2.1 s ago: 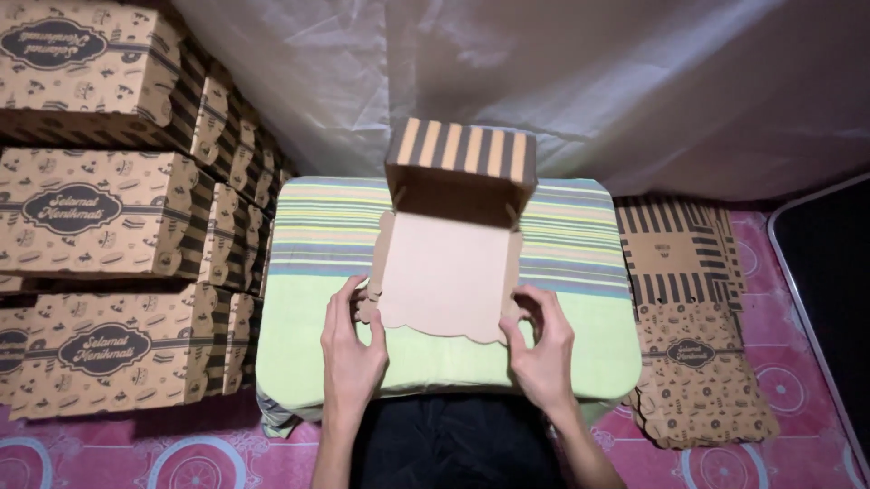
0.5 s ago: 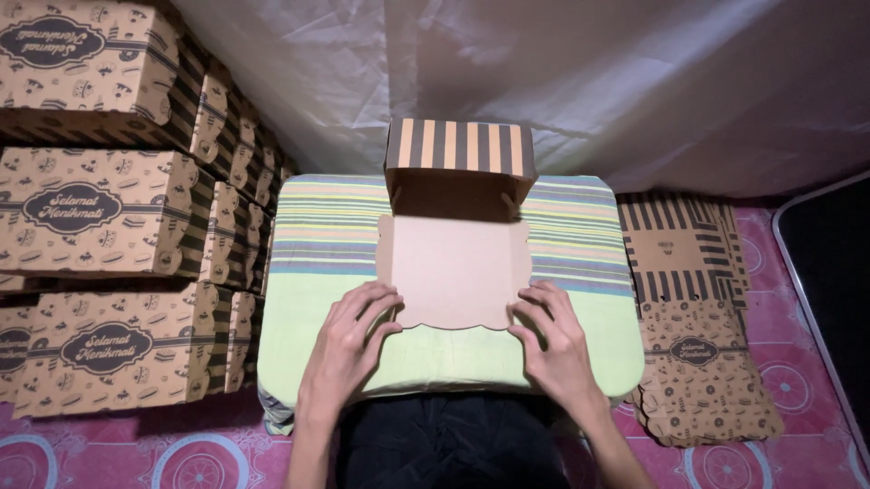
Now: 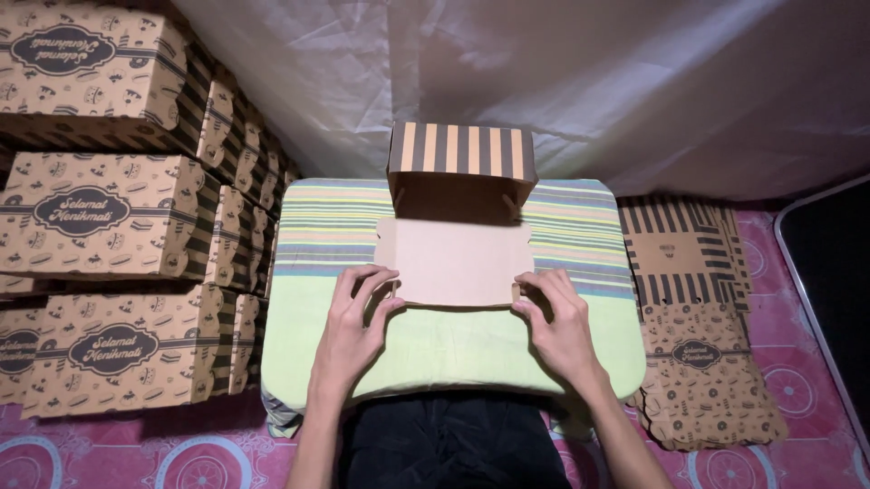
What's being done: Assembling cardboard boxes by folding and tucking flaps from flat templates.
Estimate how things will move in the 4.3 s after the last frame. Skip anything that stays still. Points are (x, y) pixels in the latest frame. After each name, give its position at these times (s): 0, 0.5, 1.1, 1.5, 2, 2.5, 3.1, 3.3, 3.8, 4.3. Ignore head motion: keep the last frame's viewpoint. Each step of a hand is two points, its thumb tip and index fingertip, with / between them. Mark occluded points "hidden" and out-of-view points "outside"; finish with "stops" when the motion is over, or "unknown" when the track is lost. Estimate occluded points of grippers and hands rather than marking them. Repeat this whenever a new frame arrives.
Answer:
brown printed cardboard box: (457, 220) (464, 205) (464, 203) stops
left hand: (404, 300)/(398, 274) (425, 291)/(415, 265) (408, 282)/(398, 247) (410, 282)/(392, 244) (407, 281)/(398, 250) (410, 279)/(419, 268) (409, 282)/(416, 269) (411, 283)/(414, 267) (416, 287)/(414, 273) (413, 286)/(412, 278)
right hand: (513, 299)/(513, 283) (454, 305)/(443, 286) (410, 297)/(407, 282) (413, 296)/(408, 284) (417, 295)/(405, 283) (433, 281)/(417, 276) (423, 279)/(425, 290) (423, 286)/(426, 293) (420, 281)/(414, 272) (415, 277)/(417, 284)

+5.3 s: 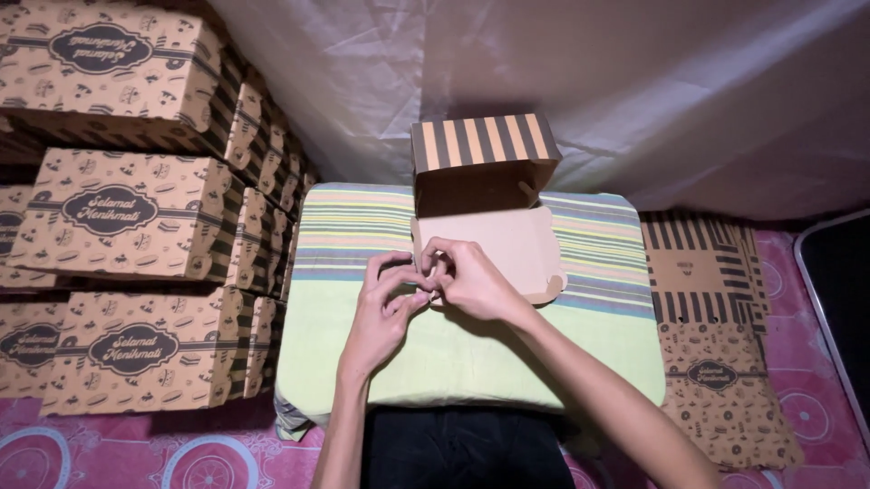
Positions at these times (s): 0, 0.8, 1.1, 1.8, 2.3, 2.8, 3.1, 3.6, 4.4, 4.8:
brown printed cardboard box: (484, 213) (485, 210) (485, 211) (473, 206) (473, 207) (468, 200) stops
left hand: (428, 292)/(431, 287) (439, 305)/(441, 296) (446, 300)/(443, 294) (515, 321)/(526, 305) (537, 294)/(536, 278) (526, 291)/(526, 279) (525, 291)/(526, 282) (523, 286)/(525, 284) stops
right hand: (438, 282)/(425, 276) (444, 310)/(437, 259) (448, 301)/(437, 266) (547, 275)/(543, 260) (540, 279)/(543, 263) (527, 290)/(531, 273) stops

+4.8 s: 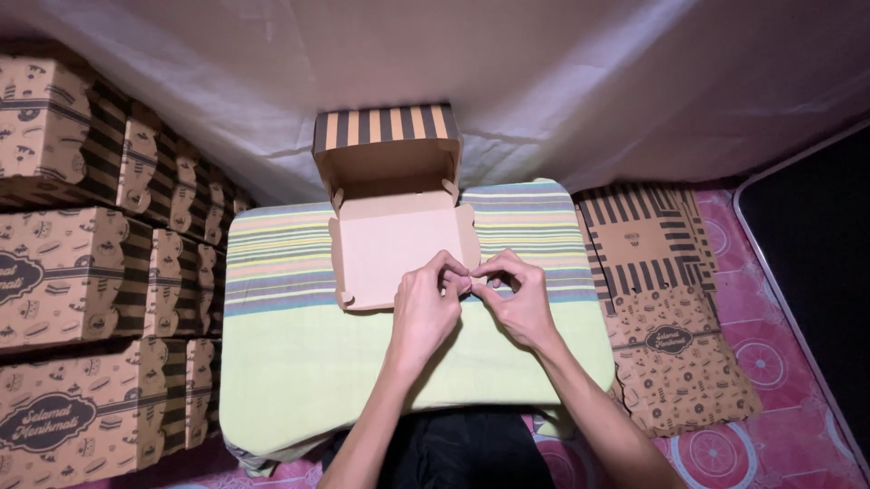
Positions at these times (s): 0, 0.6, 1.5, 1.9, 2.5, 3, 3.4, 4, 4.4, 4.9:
brown printed cardboard box: (396, 206) (394, 206) (392, 211) (391, 214) (401, 209) (418, 236) (402, 246) (423, 247) (417, 248) (427, 258)
left hand: (459, 287)/(465, 281) (461, 284)/(467, 282) (452, 291)/(453, 262) (453, 292)/(453, 268) (366, 287)/(337, 247) (473, 373)/(452, 321) (484, 358)/(463, 290) (352, 257)/(344, 226) (329, 231)/(328, 184) (334, 251)/(351, 222)
right hand: (468, 289)/(469, 276) (468, 288)/(468, 276) (465, 287)/(457, 280) (465, 288)/(458, 285) (481, 271)/(478, 264) (513, 197)/(506, 156) (426, 249)/(430, 143) (512, 265)/(440, 160) (503, 231)/(477, 181) (493, 267)/(468, 239)

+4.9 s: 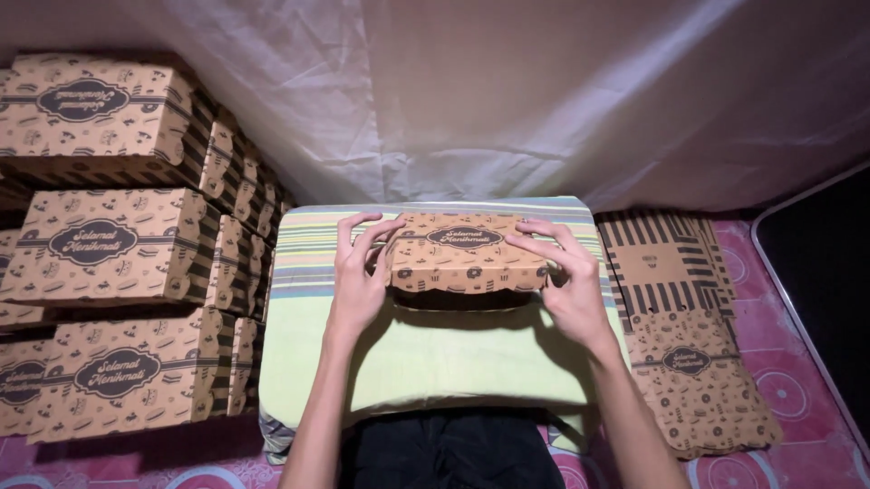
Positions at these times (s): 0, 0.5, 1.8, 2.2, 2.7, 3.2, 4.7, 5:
left hand: (385, 244)/(402, 220) (402, 266)/(400, 220) (419, 277)/(426, 251) (406, 325)/(422, 270) (420, 321)/(418, 276) (435, 332)/(420, 280) (419, 283)/(412, 256) (443, 301)/(412, 273)
right hand: (524, 268)/(505, 239) (551, 268)/(524, 223) (539, 318)/(514, 259) (521, 303)/(525, 268) (522, 300)/(525, 276) (541, 313)/(523, 276) (507, 263)/(502, 214) (514, 260)/(505, 210)

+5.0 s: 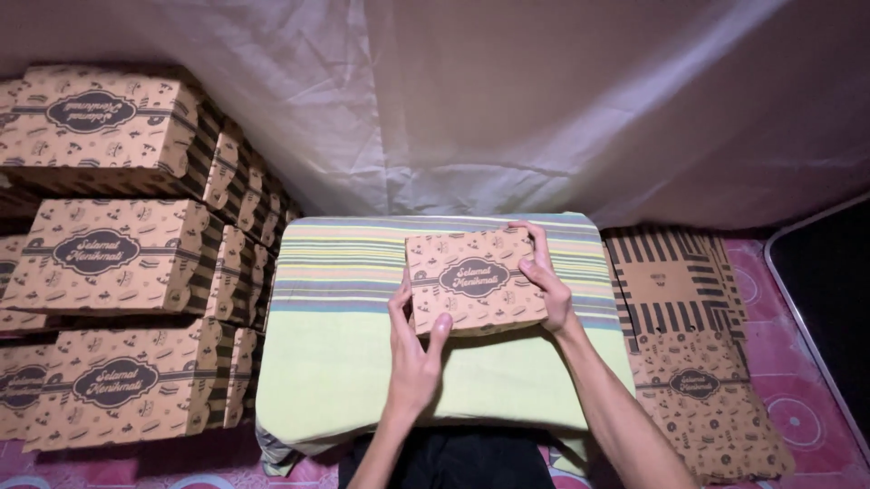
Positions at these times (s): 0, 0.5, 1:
brown printed cardboard box: (474, 281) (467, 266) (433, 273)
left hand: (446, 315)/(415, 285) (440, 305)/(396, 275) (414, 315)/(351, 289)
right hand: (519, 273)/(510, 221) (515, 272)/(531, 212) (527, 256)/(506, 214)

